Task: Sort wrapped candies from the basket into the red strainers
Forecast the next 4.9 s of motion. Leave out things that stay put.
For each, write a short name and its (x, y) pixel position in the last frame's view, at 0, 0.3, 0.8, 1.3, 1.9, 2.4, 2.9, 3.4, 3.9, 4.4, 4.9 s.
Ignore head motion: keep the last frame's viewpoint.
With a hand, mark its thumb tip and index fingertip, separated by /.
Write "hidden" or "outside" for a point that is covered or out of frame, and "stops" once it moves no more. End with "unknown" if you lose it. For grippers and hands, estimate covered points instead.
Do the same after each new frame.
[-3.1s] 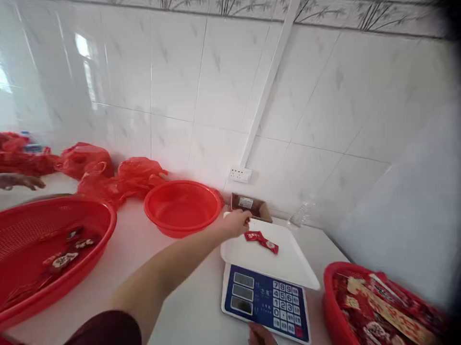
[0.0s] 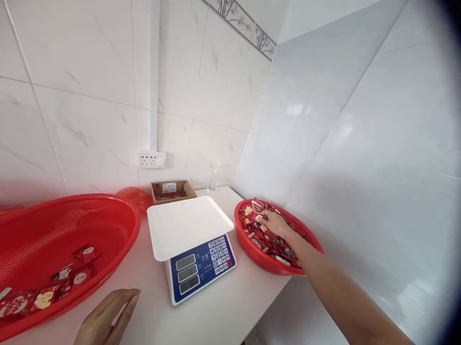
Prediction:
small red and gold candy packet: hidden (241, 207) (180, 224) stops
large red packet with white label: hidden hidden hidden hidden (265, 218) (262, 206) (197, 203) (172, 219) (172, 219) (172, 219) (181, 217)
red packet with round white logo: hidden hidden hidden hidden hidden hidden (207, 215) (177, 243) stops
right hand: (259, 218)/(258, 216) (243, 208)/(242, 209) (228, 216)/(226, 200) (264, 245)/(262, 228) (278, 213)/(274, 215) (278, 203)/(275, 204) (218, 200)/(216, 201) (201, 217)/(199, 220) (187, 228)/(179, 226) (183, 225)/(174, 227) (191, 220)/(188, 212)

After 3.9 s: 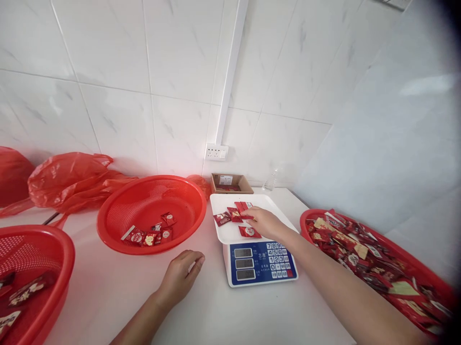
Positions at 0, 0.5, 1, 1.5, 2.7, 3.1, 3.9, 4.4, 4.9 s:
red packet with yellow picture: hidden hidden hidden hidden hidden hidden hidden (325, 237) (275, 211)
right hand: (248, 220)/(239, 216) (245, 216)/(235, 216) (252, 213)/(248, 205) (263, 212)/(265, 216) (328, 228)/(327, 229) (252, 222)/(250, 220) (329, 228)/(329, 224) (325, 241)/(320, 233) (287, 210)/(284, 211)

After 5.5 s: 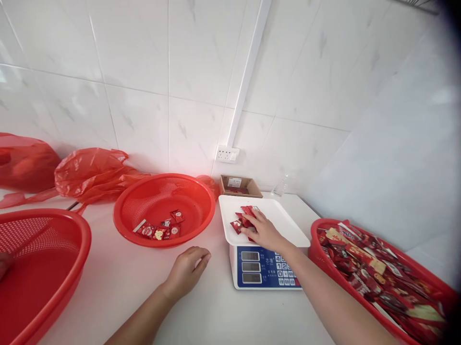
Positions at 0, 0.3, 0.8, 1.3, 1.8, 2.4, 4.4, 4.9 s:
round red plastic strainer: (165, 209) (165, 209) (165, 209) (165, 209) (165, 209) (165, 209) (123, 208) (151, 214)
red packet with yellow picture: (274, 219) (268, 221) (259, 225) stops
left hand: (207, 256)/(210, 261) (207, 257)/(211, 261) (209, 257)/(211, 260) (220, 259)/(223, 261) (251, 250)/(248, 234) (258, 245)/(254, 232) (76, 253)/(117, 231) (138, 229)/(138, 218)
right hand: (241, 229)/(241, 214) (241, 223)/(239, 212) (283, 284)/(277, 284) (265, 304)/(261, 312) (266, 307)/(261, 314) (267, 308)/(263, 316) unknown

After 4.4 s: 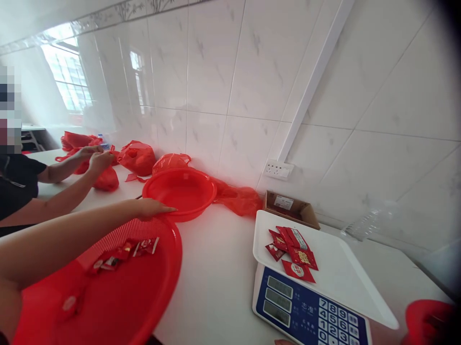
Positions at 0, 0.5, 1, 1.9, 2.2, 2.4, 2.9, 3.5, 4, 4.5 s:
round red plastic strainer: (179, 194) (195, 203) (215, 214) (210, 212) (210, 212) (210, 212) (210, 212) (212, 212) (194, 202) (199, 205)
dark red candy packet: (275, 251) (275, 251) (275, 251) (275, 251) (275, 251) (275, 251) (278, 235) (249, 201) (187, 219) (187, 219)
large red packet with white label: (293, 238) (293, 238) (293, 238) (290, 222) (231, 207) (211, 208) stops
left hand: (151, 212)/(172, 208) (184, 210)/(186, 203) (220, 252)/(223, 244) (206, 255)/(215, 251) (207, 254)/(215, 252) (206, 252)/(213, 249) (204, 244)/(208, 239) (205, 243)/(207, 237) (199, 234)/(197, 228) (238, 273)/(245, 269)

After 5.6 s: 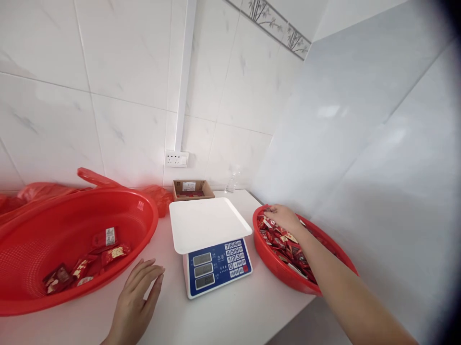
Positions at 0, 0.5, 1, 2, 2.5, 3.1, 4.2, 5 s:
red packet with white lettering: hidden (208, 221) (197, 231) stops
red and white candy packets: hidden hidden hidden hidden hidden (277, 209) (204, 218) (209, 228)
right hand: (265, 213)/(267, 217) (200, 206)/(204, 214) (208, 206)/(210, 211) (269, 227)/(268, 221) (263, 231)/(262, 232) (275, 209)/(275, 215) (203, 209)/(202, 202) (206, 217)/(208, 216)

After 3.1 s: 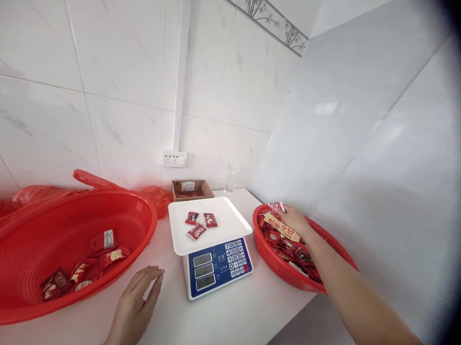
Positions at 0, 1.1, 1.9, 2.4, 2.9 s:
red and white candy packets: (277, 207) (204, 217) (209, 228) stops
right hand: (275, 207)/(275, 213) (202, 209)/(201, 202) (205, 217)/(208, 215) (236, 219)/(234, 211) (280, 239)/(277, 239)

